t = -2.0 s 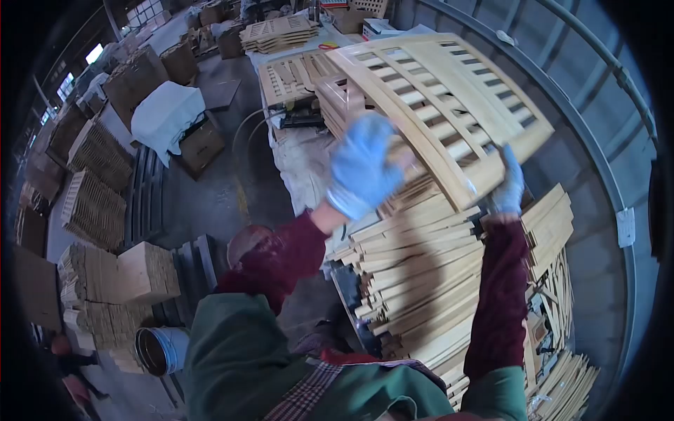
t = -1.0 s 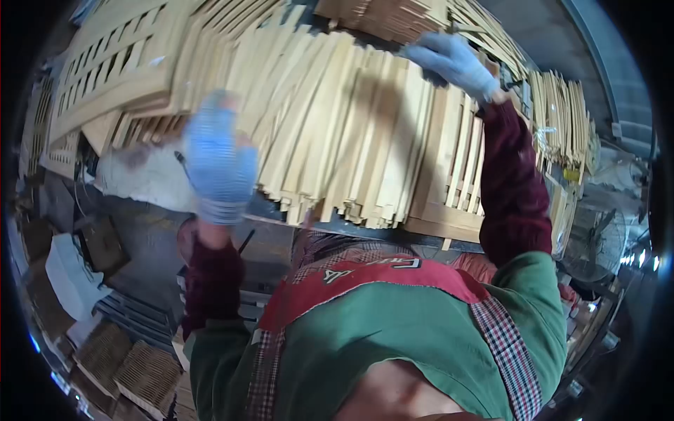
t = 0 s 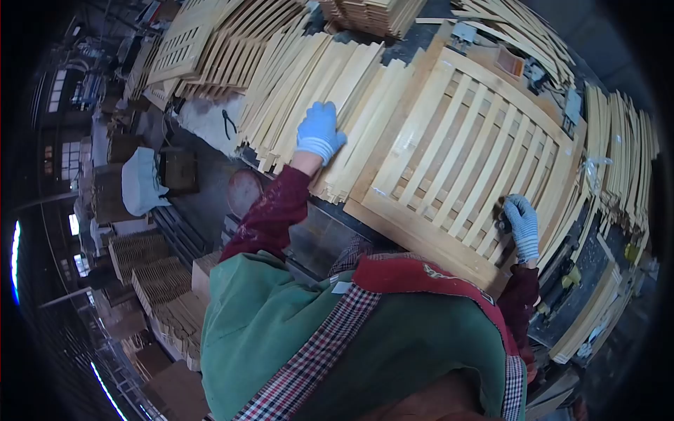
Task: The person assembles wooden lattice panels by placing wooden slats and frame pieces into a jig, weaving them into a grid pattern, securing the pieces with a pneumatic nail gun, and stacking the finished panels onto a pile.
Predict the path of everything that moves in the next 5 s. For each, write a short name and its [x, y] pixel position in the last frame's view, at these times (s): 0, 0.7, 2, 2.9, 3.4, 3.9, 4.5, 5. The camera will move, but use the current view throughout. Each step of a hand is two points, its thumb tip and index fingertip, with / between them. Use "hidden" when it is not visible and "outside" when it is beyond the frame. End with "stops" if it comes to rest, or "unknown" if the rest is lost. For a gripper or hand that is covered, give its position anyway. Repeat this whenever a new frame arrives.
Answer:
bunch of thin wooden slats: hidden hidden [384, 127] [394, 156] [444, 167] [459, 165] [458, 171] [463, 175]
thin wooden slat: hidden hidden hidden hidden hidden [338, 117] [424, 126] [432, 132]
left hand: [342, 135]/[329, 114] [332, 147]/[325, 136] [327, 132]/[318, 130] [330, 142]/[319, 130] [336, 143]/[326, 129] [339, 133]/[327, 118] [440, 152]/[434, 141] [444, 145]/[449, 146]
right hand: [507, 201]/[504, 199] [355, 140]/[357, 140] [373, 128]/[370, 126] [389, 169]/[381, 157] [446, 183]/[433, 163] [458, 181]/[444, 164] [453, 193]/[448, 172] [450, 198]/[456, 180]

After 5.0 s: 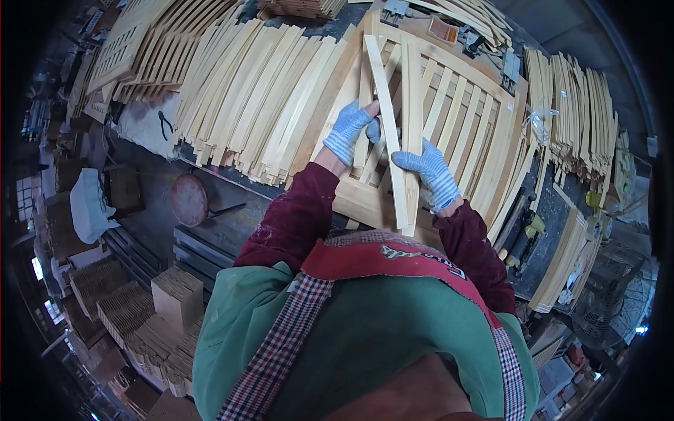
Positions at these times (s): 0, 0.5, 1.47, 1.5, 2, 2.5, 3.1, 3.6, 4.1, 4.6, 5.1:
bunch of thin wooden slats: [402, 132] [416, 127] [433, 107] [433, 107] [433, 108] [429, 113] [433, 115] [436, 114] [431, 116] [434, 110] [424, 119]
thin wooden slat: [365, 95] [366, 87] [404, 142] [404, 141] [417, 153] [412, 159] stops
left hand: [379, 106]/[385, 108] [382, 101]/[378, 102] [384, 146]/[390, 132] [385, 144]/[391, 130] [400, 157]/[406, 144] [396, 161]/[401, 152] [387, 121]/[390, 114] [398, 100]/[397, 92] [394, 135]/[394, 129] [404, 118]/[410, 104] [394, 144]/[403, 123]
right hand: [393, 154]/[396, 139] [411, 159]/[415, 144] [465, 153]/[465, 138] [465, 152]/[464, 138] [477, 156]/[480, 142] [463, 177]/[466, 161] [468, 158]/[473, 145] [474, 151]/[476, 143] [449, 172]/[449, 162] [466, 134]/[467, 120] [455, 155]/[456, 144]

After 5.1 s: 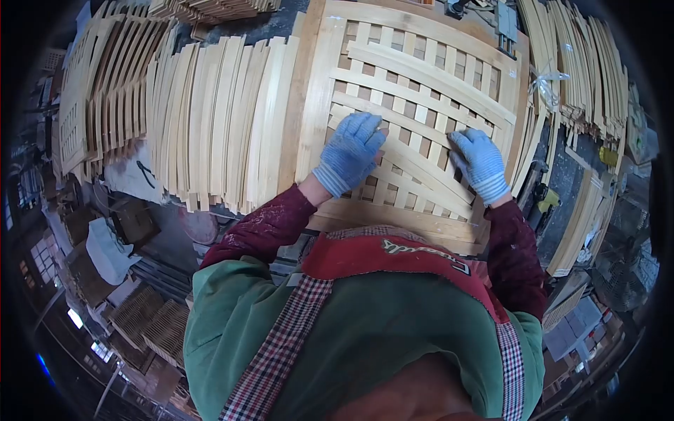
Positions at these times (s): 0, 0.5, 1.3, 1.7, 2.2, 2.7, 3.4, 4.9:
bunch of thin wooden slats: [411, 116] [417, 120] [420, 122] [412, 135] [416, 141] [411, 130] [413, 129] [407, 127]
left hand: [381, 154]/[386, 129] [394, 154]/[398, 112] [387, 122]/[392, 86] [399, 132]/[406, 94] [385, 152]/[394, 112] [401, 123]/[401, 86] [403, 132]/[403, 94] [397, 122]/[395, 83]
right hand: [454, 151]/[454, 137] [461, 134]/[459, 115] [465, 150]/[469, 133] [463, 166]/[467, 150] [473, 115]/[469, 97] [475, 104]/[473, 85] [476, 118]/[474, 99] [432, 161]/[458, 129]

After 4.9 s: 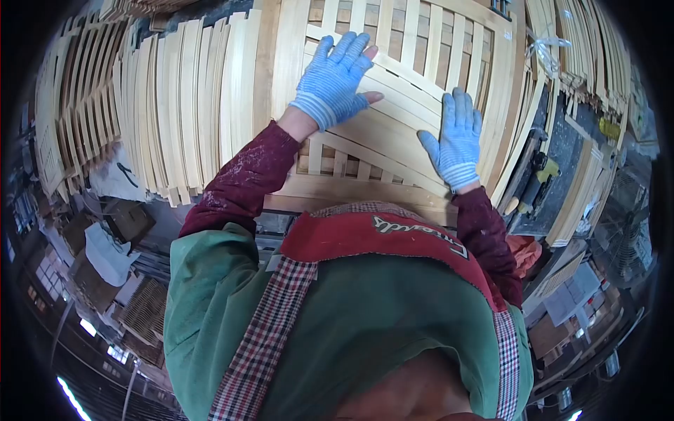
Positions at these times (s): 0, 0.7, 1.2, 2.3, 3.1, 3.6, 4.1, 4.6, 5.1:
bunch of thin wooden slats: [390, 95] [398, 60] stops
thin wooden slat: [373, 158] [373, 158] hidden [393, 138] [389, 142] [389, 146] [384, 152] [365, 157] hidden
left hand: [378, 90]/[373, 48] [381, 67]/[374, 27] [405, 152]/[420, 114] [409, 137]/[415, 113] [398, 145]/[403, 131] [407, 146]/[405, 129] [386, 160]/[383, 148] [393, 183]/[392, 169] [42, 145]/[33, 140]
right hand: [420, 130]/[448, 95] [432, 72]/[458, 43] [422, 139]/[450, 102] [449, 169]/[464, 151] [457, 171]/[464, 156] [462, 177]/[466, 161] [436, 180]/[446, 165] [424, 196]/[434, 180] [554, 166]/[576, 160]

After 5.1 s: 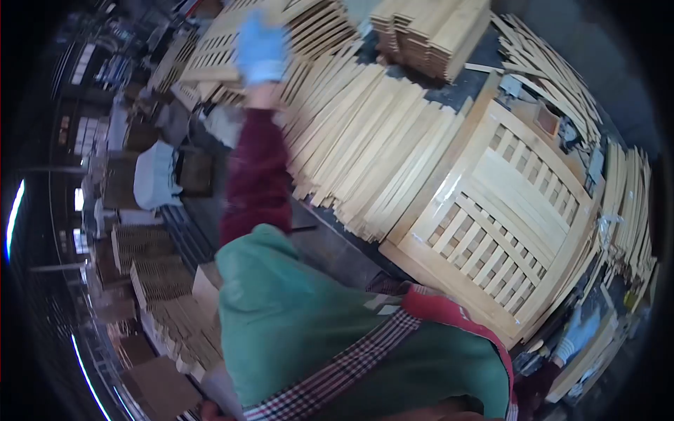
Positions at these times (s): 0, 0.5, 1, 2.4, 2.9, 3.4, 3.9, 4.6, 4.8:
wooden lattice panel: [503, 219] [503, 219] [503, 219] [487, 153] [227, 20] [232, 31] [241, 25] hidden hidden
bunch of thin wooden slats: [516, 202] [516, 202] [516, 202] [528, 109] [235, 6] [246, 12] hidden hidden hidden
left hand: [277, 38]/[276, 23] [233, 60]/[231, 55] [228, 65]/[221, 68] [320, 110]/[328, 115] [183, 69]/[189, 70] [194, 71]/[195, 81] unknown
right hand: [583, 307]/[599, 305] [587, 227]/[601, 217] [568, 131]/[569, 128] [618, 204]/[600, 184] [267, 4]/outside [266, 16]/[269, 26] unknown

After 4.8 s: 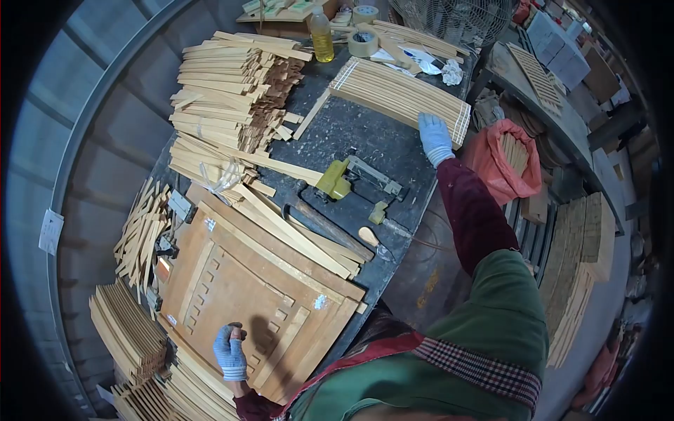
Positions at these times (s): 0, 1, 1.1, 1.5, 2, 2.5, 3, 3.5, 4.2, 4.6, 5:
curved wooden frame rail: [394, 108] [167, 312] [160, 311] [177, 281] [180, 266] [180, 264] [180, 264] [180, 264] [180, 264] hidden hidden
wide wooden frame rail: [397, 102] [181, 325] [177, 335] outside [173, 387] [201, 357] [237, 371] [271, 381] [277, 372] stops
bunch of flat wooden boards: hidden hidden hidden hidden hidden hidden hidden hidden [209, 355] [230, 343] [238, 262]
flat wooden board: hidden hidden hidden hidden hidden hidden hidden hidden hidden [203, 336] [257, 356]
left hand: [236, 328]/[240, 329] [176, 323]/[187, 319] [168, 337]/[174, 329] outside/[192, 420] [181, 388]/[185, 382] [185, 362]/[181, 349] unknown
right hand: [424, 128]/[422, 115] [203, 335]/[181, 304] [193, 328]/[178, 305] [190, 267]/[176, 262] [185, 261]/[175, 261] [199, 335]/[188, 336] unknown

